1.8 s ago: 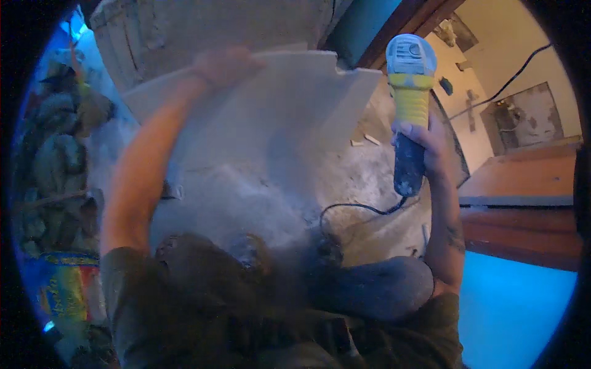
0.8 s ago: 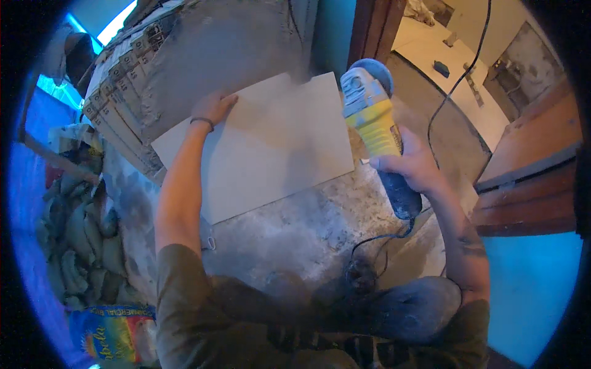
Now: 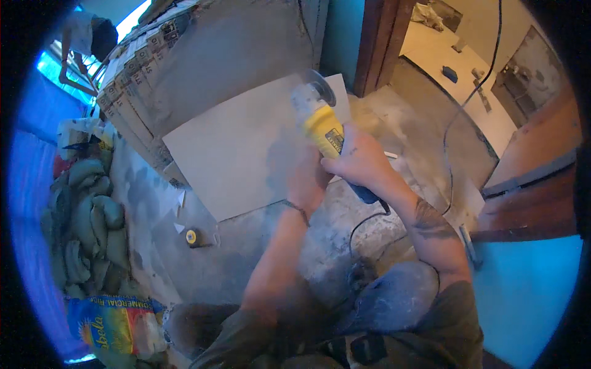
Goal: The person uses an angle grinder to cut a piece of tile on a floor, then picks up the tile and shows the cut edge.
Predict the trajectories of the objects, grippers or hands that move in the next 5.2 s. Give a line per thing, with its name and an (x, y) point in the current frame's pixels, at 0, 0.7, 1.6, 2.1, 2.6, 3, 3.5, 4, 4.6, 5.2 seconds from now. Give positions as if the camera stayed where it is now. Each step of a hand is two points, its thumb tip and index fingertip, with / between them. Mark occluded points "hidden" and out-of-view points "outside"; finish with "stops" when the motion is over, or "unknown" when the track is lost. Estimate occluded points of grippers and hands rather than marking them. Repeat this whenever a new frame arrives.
yellow angle grinder: (330, 134) (352, 144) (367, 124) (373, 130) (368, 118) (371, 125) stops
large white notched tile: (254, 148) (254, 148) (254, 148) (254, 148) (255, 165) (260, 164) (271, 178) (272, 186) (293, 211) (293, 211)
small dark sanding piece: hidden hidden hidden hidden hidden hidden hidden hidden (371, 199) (349, 153)
left hand: (302, 141)/(311, 139) (345, 155)/(351, 150) (252, 166)/(237, 138) (226, 189)/(202, 174) (213, 189)/(198, 195) (214, 195)/(208, 204) (217, 212)/(215, 222) (199, 220)/(197, 228) (218, 226)/(214, 242) (219, 220)/(210, 224)
right hand: (327, 161)/(343, 138) (350, 174)/(371, 148) (376, 137)/(383, 128) (380, 152)/(389, 136) (351, 131)/(357, 112) outside (296, 105)/(295, 102) (349, 172)/(349, 172) (367, 196)/(368, 195) (338, 154)/(340, 153)

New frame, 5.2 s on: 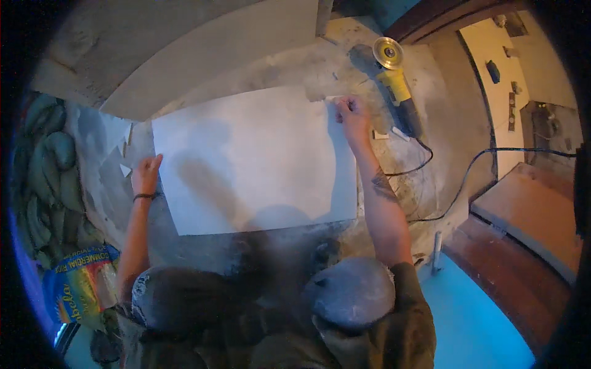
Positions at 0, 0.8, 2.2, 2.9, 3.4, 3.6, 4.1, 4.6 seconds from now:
small dark sanding piece: (350, 105) (340, 105) (340, 105) (325, 103) (326, 104) stops
left hand: (165, 159)/(156, 161) (218, 165)/(192, 120) (222, 166)/(194, 120) (220, 166)/(194, 119) (222, 166)/(194, 119) (222, 165)/(196, 116) (221, 167)/(197, 118) (220, 163)/(207, 128)
right hand: (336, 101)/(338, 100) (330, 101)/(332, 102) (329, 101)/(331, 103) (317, 102)/(320, 103) (318, 101)/(322, 102) stops

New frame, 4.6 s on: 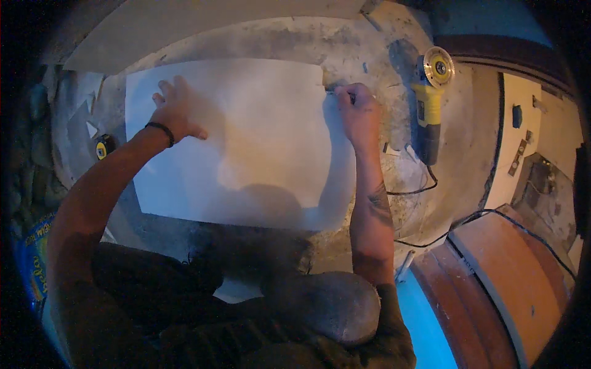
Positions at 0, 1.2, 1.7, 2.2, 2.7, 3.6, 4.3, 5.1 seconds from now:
small dark sanding piece: (350, 97) (365, 98) (357, 99) (349, 98) (344, 93) (354, 98) (363, 99) (346, 95)
left hand: (200, 136)/(192, 90) (199, 140)/(181, 77) (199, 139)/(178, 78) (200, 139)/(179, 76) (201, 141)/(181, 75) (199, 136)/(186, 80) (196, 136)/(175, 77) (199, 137)/(176, 76)
right hand: (340, 90)/(344, 92) (355, 91)/(359, 93) (347, 91)/(354, 93) (338, 92)/(344, 94) (334, 88)/(343, 91) (345, 91)/(349, 92) (353, 91)/(357, 93) (335, 90)/(341, 94)

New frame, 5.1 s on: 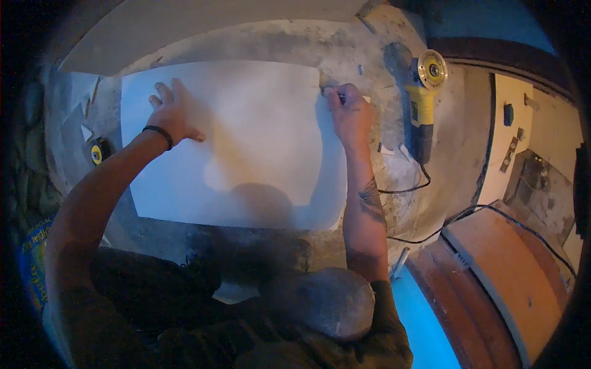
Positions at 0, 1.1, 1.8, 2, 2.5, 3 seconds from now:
large white notched tile: (236, 144) (236, 144) (236, 144) (243, 144) (235, 137) (205, 189)
small dark sanding piece: (341, 97) (360, 159) (320, 207) (310, 219) hidden hidden
left hand: (196, 140)/(173, 79) (196, 131)/(173, 74) (147, 123)/(150, 77) (180, 94)/(182, 54) (197, 78)/(193, 51) (143, 241)/(128, 214)
right hand: (330, 92)/(336, 96) (356, 154)/(360, 146) (326, 205)/(328, 205) (304, 216)/(311, 218) (290, 216)/(298, 215) (378, 287)/(381, 289)

